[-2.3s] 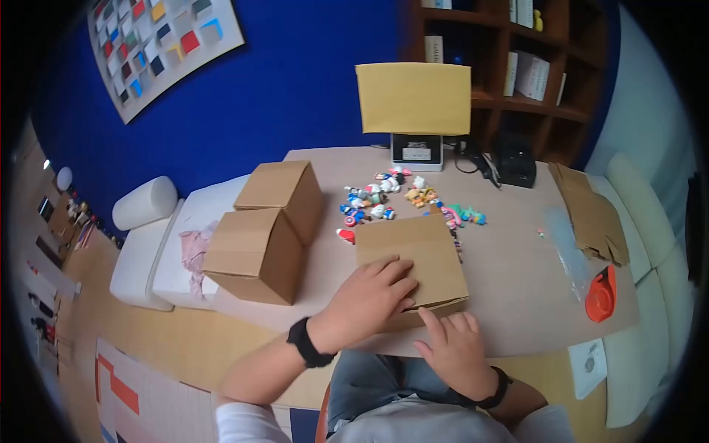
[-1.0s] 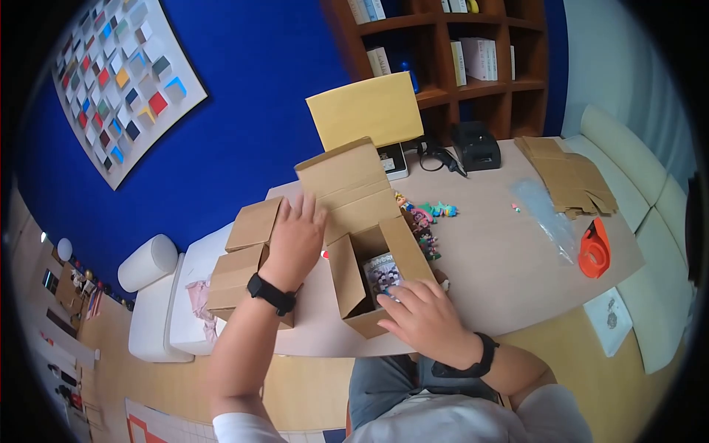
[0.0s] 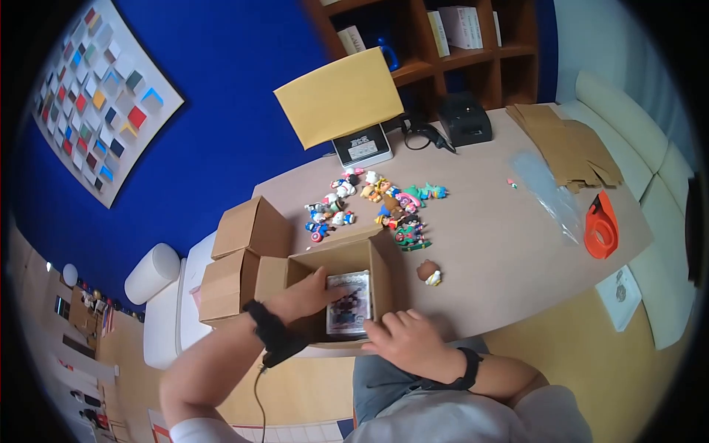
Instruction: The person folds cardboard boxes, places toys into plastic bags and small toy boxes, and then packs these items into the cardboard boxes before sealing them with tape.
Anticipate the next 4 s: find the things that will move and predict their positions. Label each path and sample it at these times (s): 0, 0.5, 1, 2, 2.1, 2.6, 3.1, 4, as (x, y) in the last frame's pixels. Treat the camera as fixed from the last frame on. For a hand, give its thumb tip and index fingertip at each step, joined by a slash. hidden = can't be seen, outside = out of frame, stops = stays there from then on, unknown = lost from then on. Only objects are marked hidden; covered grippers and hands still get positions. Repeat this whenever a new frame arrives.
brown cardboard box: (336, 290) (340, 286) (350, 281) (344, 252) (347, 243) (301, 290) (344, 262) (487, 81)
white and purple toy box: (348, 302) (349, 294) (337, 253) (491, 234) stops
left hand: (344, 290)/(333, 274) (357, 284)/(365, 291) (333, 254)/(331, 229) outside (220, 377)/(177, 349) (308, 332)/(296, 309) (313, 340)/(300, 315) (364, 336)/(356, 320)
right hand: (369, 348)/(372, 326) (369, 339)/(377, 327) (364, 337)/(367, 323) (385, 297)/(405, 293) (401, 282)/(412, 276) (372, 346)/(385, 326) (415, 247)/(411, 232) (526, 106)/(520, 102)

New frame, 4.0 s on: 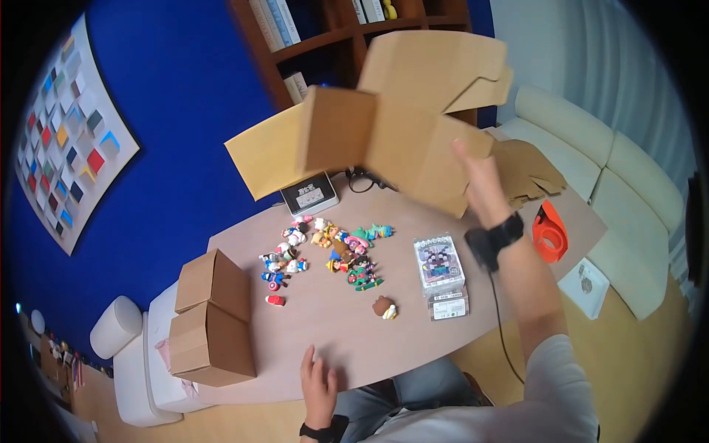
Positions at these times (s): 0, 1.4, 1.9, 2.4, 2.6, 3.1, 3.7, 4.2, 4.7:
brown cardboard box: (421, 122) (504, 166) stops
brown cardboard box: (208, 346) (182, 364) (206, 375) (226, 358) (223, 359) (238, 348) (262, 340) (345, 293) (362, 290)
orange and grey toy box: hidden hidden hidden hidden hidden (298, 339) (298, 339) (291, 359) (284, 349)
left hand: (332, 373)/(322, 360) (179, 368)/(178, 359) (262, 390)/(234, 360) (277, 365)/(283, 329) (273, 367)/(280, 335) (236, 317)/(236, 301) (270, 334)/(257, 327) (297, 347)/(305, 356) (291, 344)/(293, 338)
right hand: (458, 142)/(453, 138) (344, 347)/(324, 318) (317, 368)/(303, 340) (327, 365)/(317, 356) (324, 366)/(319, 355) (314, 364)/(309, 328) (319, 363)/(314, 342) (318, 389)/(317, 384) (313, 388)/(314, 382)

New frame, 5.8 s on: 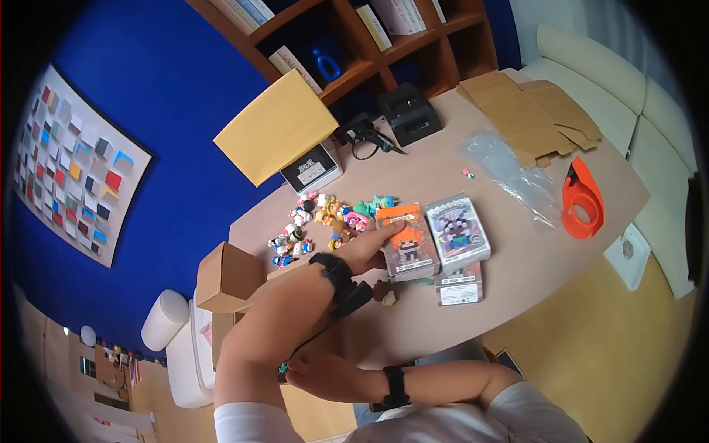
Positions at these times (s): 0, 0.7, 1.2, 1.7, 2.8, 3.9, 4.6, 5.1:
brown cardboard box: (230, 328) (285, 318) (269, 339) (322, 284) (522, 66) (527, 114) stops
brown cardboard box: (228, 277) (228, 277) (228, 277) (228, 277) (228, 277) (230, 281) (265, 330) (298, 328)
left hand: (403, 222)/(407, 226) (154, 428)/(129, 409) (292, 364)/(286, 350) (314, 380)/(292, 349) (335, 356)/(331, 346) (213, 307)/(210, 299) (263, 374)/(262, 372) (275, 370)/(274, 361)
right hand: (302, 382)/(296, 373) (317, 361)/(338, 351) (310, 399)/(322, 380) (323, 336)/(327, 295) (548, 82)/(542, 83) (380, 297)/(389, 254) (373, 367)/(361, 342) (334, 371)/(312, 362)

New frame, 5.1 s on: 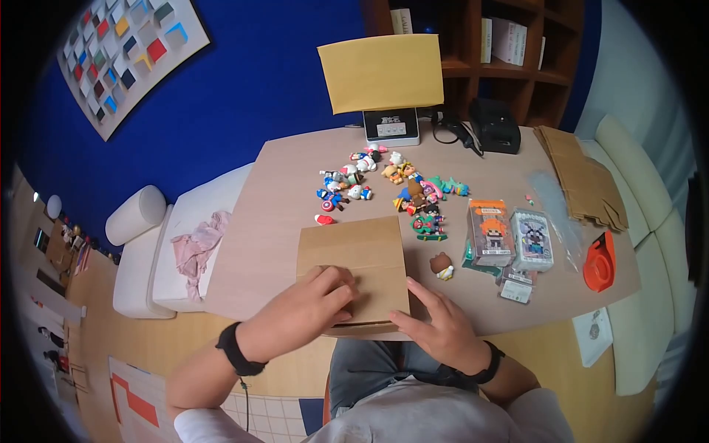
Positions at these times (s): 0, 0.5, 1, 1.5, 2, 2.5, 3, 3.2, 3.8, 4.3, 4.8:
brown cardboard box: (352, 271) (356, 263) (359, 266) (360, 267) (373, 271) (379, 274) (357, 272) (385, 266) (380, 267) (403, 282) (346, 279)
blue toy box: hidden hidden hidden (375, 278) (375, 278) (375, 278) (375, 278) (370, 278) (365, 274) (508, 190) (508, 204)
white and pink toy box: hidden hidden hidden hidden (384, 314) hidden hidden hidden hidden (501, 248) (506, 243)
left hand: (346, 312)/(351, 300) (358, 321)/(372, 280) (365, 306)/(388, 277) (335, 246)/(340, 234) (305, 297)/(299, 283) (352, 278)/(337, 248) (299, 280)/(288, 256) (344, 295)/(340, 303) (343, 283)/(341, 270) (485, 192)/(467, 184) (509, 197)/(473, 198)
right hand: (406, 327)/(393, 311) (399, 331)/(383, 324) (399, 327)/(384, 320) (371, 338)/(380, 311) (402, 320)/(424, 271) (371, 340)/(376, 313) (361, 335)/(368, 317) (365, 333)/(368, 317) (354, 337)/(365, 319) (358, 329)/(362, 320) (358, 322)/(352, 308)

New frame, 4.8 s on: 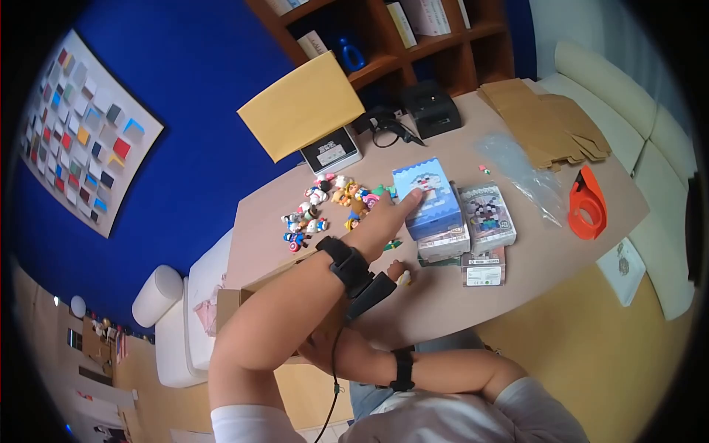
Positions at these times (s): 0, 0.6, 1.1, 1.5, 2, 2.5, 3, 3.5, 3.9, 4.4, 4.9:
brown cardboard box: (277, 316) (262, 310) (284, 327) (286, 327) (309, 294) (270, 302) (220, 184) (520, 43) (543, 118) (528, 124) (528, 124)
blue toy box: (427, 196) (427, 194) (427, 194) (427, 194) (427, 194) (427, 194) (427, 194) (427, 194) (427, 194) (427, 194) (332, 350)
left hand: (420, 190)/(400, 200) (228, 381)/(222, 372) (304, 359)/(298, 346) (302, 362)/(295, 348) (317, 376)/(309, 358) (323, 354)/(302, 333) (328, 351)/(302, 332) (336, 346)/(327, 330) (334, 341)/(328, 331) (333, 345)/(329, 339) (316, 342)/(322, 327)
right hand: (318, 346)/(308, 335) (295, 350)/(308, 337) (303, 367)/(312, 354) (284, 329)/(296, 316) (314, 256)/(312, 242) (292, 394)/(270, 340) (292, 216)/(307, 195) (557, 80)/(555, 79) (568, 120)/(561, 123) (411, 238)/(428, 187) (354, 375)/(322, 351)

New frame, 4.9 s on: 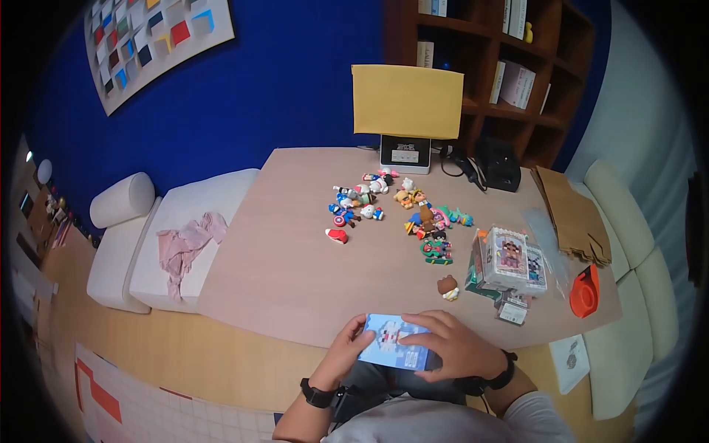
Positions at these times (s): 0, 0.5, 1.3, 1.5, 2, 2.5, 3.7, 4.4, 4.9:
blue toy box: (395, 341) (408, 268) (343, 260) (269, 218) (244, 215) stops
white and pink toy box: (508, 255) (508, 255) (508, 255) (508, 255) (506, 255) (418, 317) (452, 221) (339, 222) (275, 212)
left hand: (364, 329)/(369, 315) (356, 303)/(357, 293) (340, 288)/(333, 271) (264, 233)/(263, 228) (237, 222)/(222, 218) (392, 304)/(397, 293) unknown
right hand: (422, 371)/(405, 340) (416, 277)/(425, 245) (381, 327)/(388, 296) (451, 292)/(475, 259) (495, 278)/(516, 251) (430, 352)/(426, 322) (459, 218)/(466, 199) (415, 308)/(426, 272) (488, 297)/(513, 266)

